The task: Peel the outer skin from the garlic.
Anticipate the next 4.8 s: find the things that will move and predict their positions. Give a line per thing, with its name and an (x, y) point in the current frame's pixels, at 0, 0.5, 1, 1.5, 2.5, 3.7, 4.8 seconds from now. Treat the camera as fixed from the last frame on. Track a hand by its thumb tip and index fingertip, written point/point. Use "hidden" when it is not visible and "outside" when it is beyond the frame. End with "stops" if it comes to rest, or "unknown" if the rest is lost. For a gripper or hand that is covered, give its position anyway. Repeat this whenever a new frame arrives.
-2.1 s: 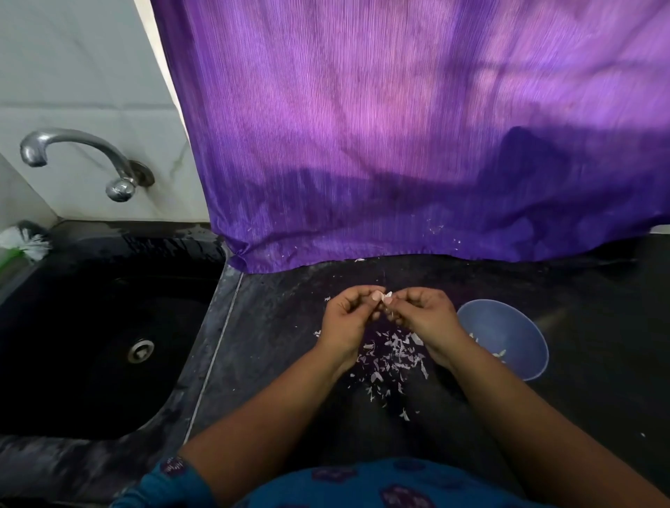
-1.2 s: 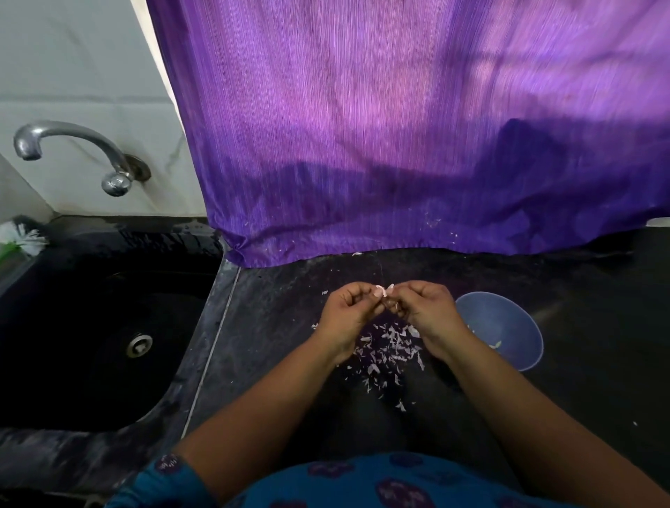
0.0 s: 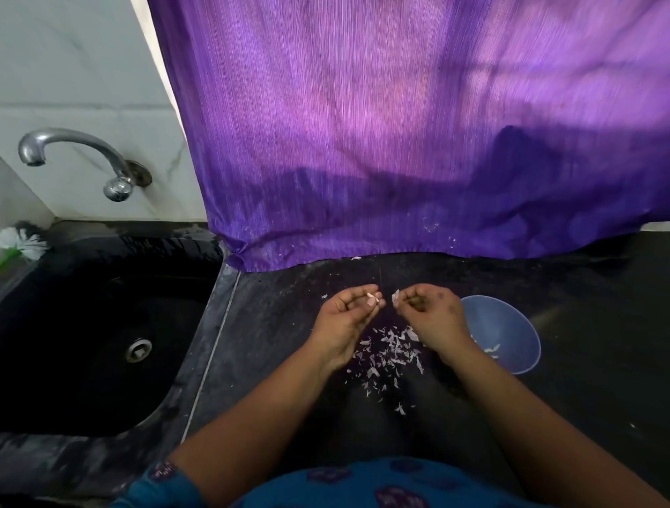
small white garlic clove: (373, 297) (378, 300) (396, 303) (402, 301) (405, 299) (401, 302) (395, 304)
left hand: (375, 304)/(378, 289) (378, 307)/(381, 297) (396, 305)/(396, 299) (402, 303)/(399, 299) (403, 301)/(401, 293) (399, 305)/(403, 301) (397, 314)/(395, 302)
right hand: (396, 300)/(396, 301) (399, 322)/(392, 318) (401, 306)/(409, 290) (405, 303)/(416, 279) (404, 303)/(425, 276) (405, 301)/(425, 281) (412, 317)/(406, 317)

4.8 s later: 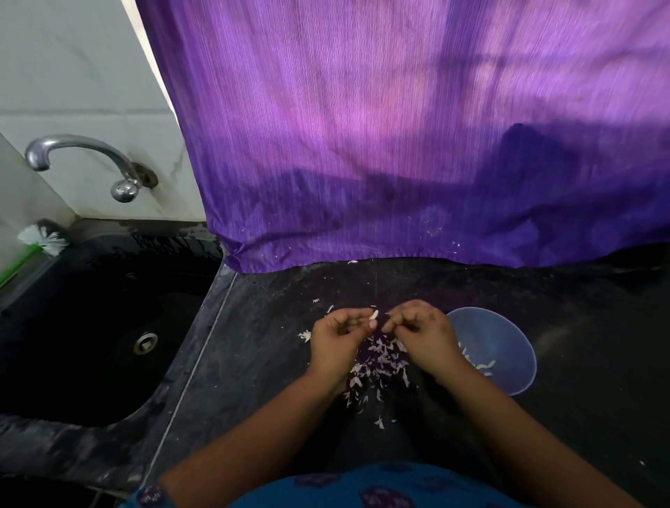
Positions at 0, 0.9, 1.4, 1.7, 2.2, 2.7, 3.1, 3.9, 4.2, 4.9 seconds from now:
left hand: (376, 325)/(374, 313) (375, 318)/(378, 316) (376, 319)/(380, 308) (378, 324)/(382, 309) (373, 321)/(385, 313) (375, 315)/(387, 308) (372, 317)/(386, 306) (374, 318)/(385, 311) stops
right hand: (394, 328)/(385, 329) (380, 315)/(380, 313) (380, 322)/(378, 324) (381, 324)/(381, 326) (386, 315)/(383, 309) (381, 319)/(382, 313) (381, 318)/(383, 316) (377, 319)/(382, 320) (381, 313)/(381, 317) (389, 309)/(386, 317)

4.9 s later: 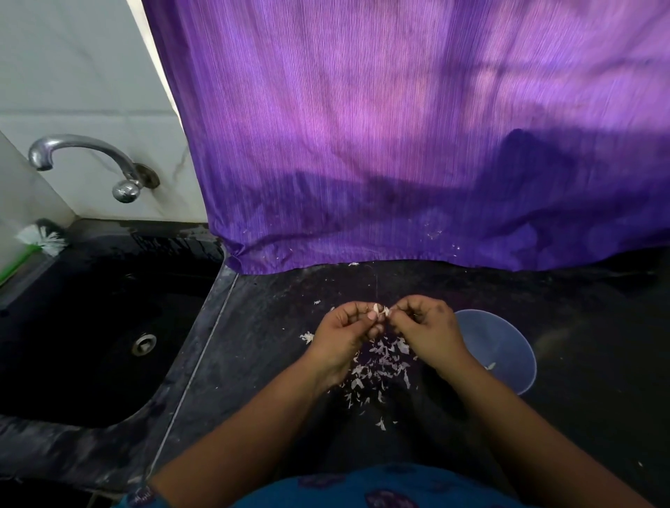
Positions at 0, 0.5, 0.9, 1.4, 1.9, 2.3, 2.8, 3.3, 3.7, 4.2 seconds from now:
small white garlic clove: (377, 309) (370, 309) (381, 314) (395, 330) (435, 330) (469, 348) hidden hidden hidden hidden
left hand: (375, 318)/(384, 312) (369, 317)/(378, 312) (376, 316)/(387, 325) (390, 325)/(389, 337) (401, 319)/(400, 338) (393, 353)/(381, 366) (358, 380)/(347, 373) (328, 379)/(331, 374) (317, 359)/(316, 350) (338, 333)/(341, 328)
right hand: (391, 311)/(388, 319) (383, 316)/(388, 329) (379, 321)/(377, 315) (398, 334)/(391, 335) (438, 336)/(434, 337) (478, 347)/(468, 346) (384, 366)/(380, 336) (375, 361)/(373, 362) (359, 361)/(344, 341) (346, 329)/(345, 327)

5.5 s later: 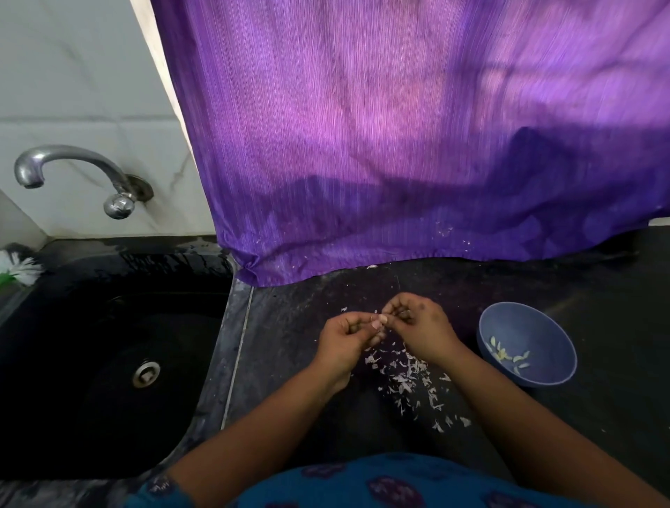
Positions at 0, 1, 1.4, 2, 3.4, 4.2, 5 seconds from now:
small white garlic clove: (381, 318) (384, 312) (376, 305) (374, 297) (380, 301) (381, 302) (378, 298)
left hand: (380, 325)/(381, 323) (381, 318)/(385, 315) (375, 312)/(379, 308) (374, 306)/(377, 297) (380, 306)/(385, 304) (382, 309)/(382, 300) (378, 307)/(379, 297)
right hand: (382, 317)/(384, 315) (383, 309)/(384, 312) (384, 313)/(384, 316) (386, 304)/(388, 292) (384, 305)/(383, 306) (384, 306)/(385, 309) (401, 292)/(395, 301)

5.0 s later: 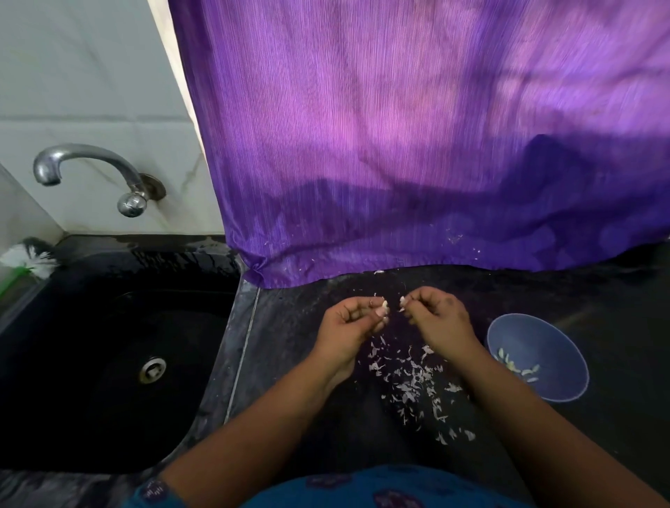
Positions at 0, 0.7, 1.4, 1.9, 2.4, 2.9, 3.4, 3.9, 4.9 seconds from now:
small white garlic clove: (384, 305) (388, 313) (386, 318) (388, 327) (399, 321) (411, 326) (432, 315) (449, 313) (449, 306)
left hand: (384, 315)/(385, 304) (387, 313)/(390, 305) (384, 317)/(388, 313) (386, 328)/(391, 325) (392, 326)/(399, 321) (411, 330)/(413, 328) (431, 318)/(431, 317) (449, 319)/(453, 315) (450, 313)/(450, 309)
right hand: (408, 300)/(401, 309) (394, 315)/(400, 295) (390, 319)/(401, 294) (392, 330)/(400, 306) (400, 323)/(415, 297) (415, 327)/(432, 300) (433, 316)/(453, 289) (452, 313)/(458, 294) (454, 314)/(459, 314)

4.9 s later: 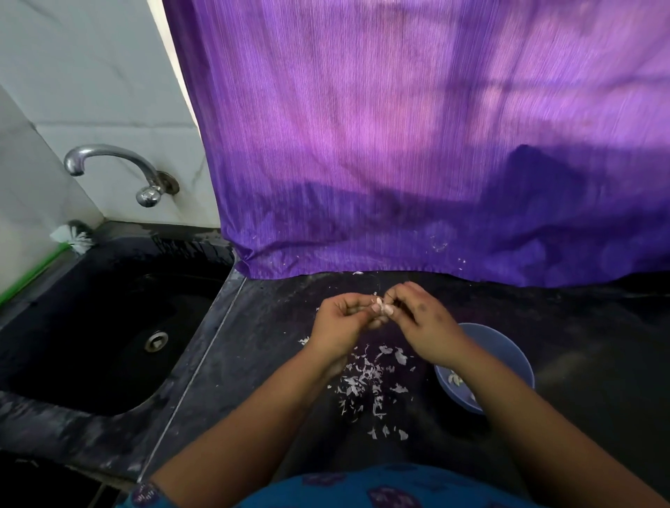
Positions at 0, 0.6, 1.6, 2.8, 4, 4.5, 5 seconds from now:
small white garlic clove: (380, 303) (371, 299) (378, 305) (374, 318) (375, 313) (370, 310) (368, 309)
left hand: (379, 309)/(383, 306) (377, 310)/(374, 299) (376, 306)/(376, 308) (371, 311)/(373, 316) (373, 312)/(377, 311) (366, 307)/(371, 308) (369, 318)/(373, 305)
right hand: (384, 310)/(385, 310) (390, 303)/(384, 294) (382, 304)/(380, 304) (375, 321)/(373, 319) (379, 315)/(375, 312) (374, 311)/(374, 310) (376, 300)/(375, 300)

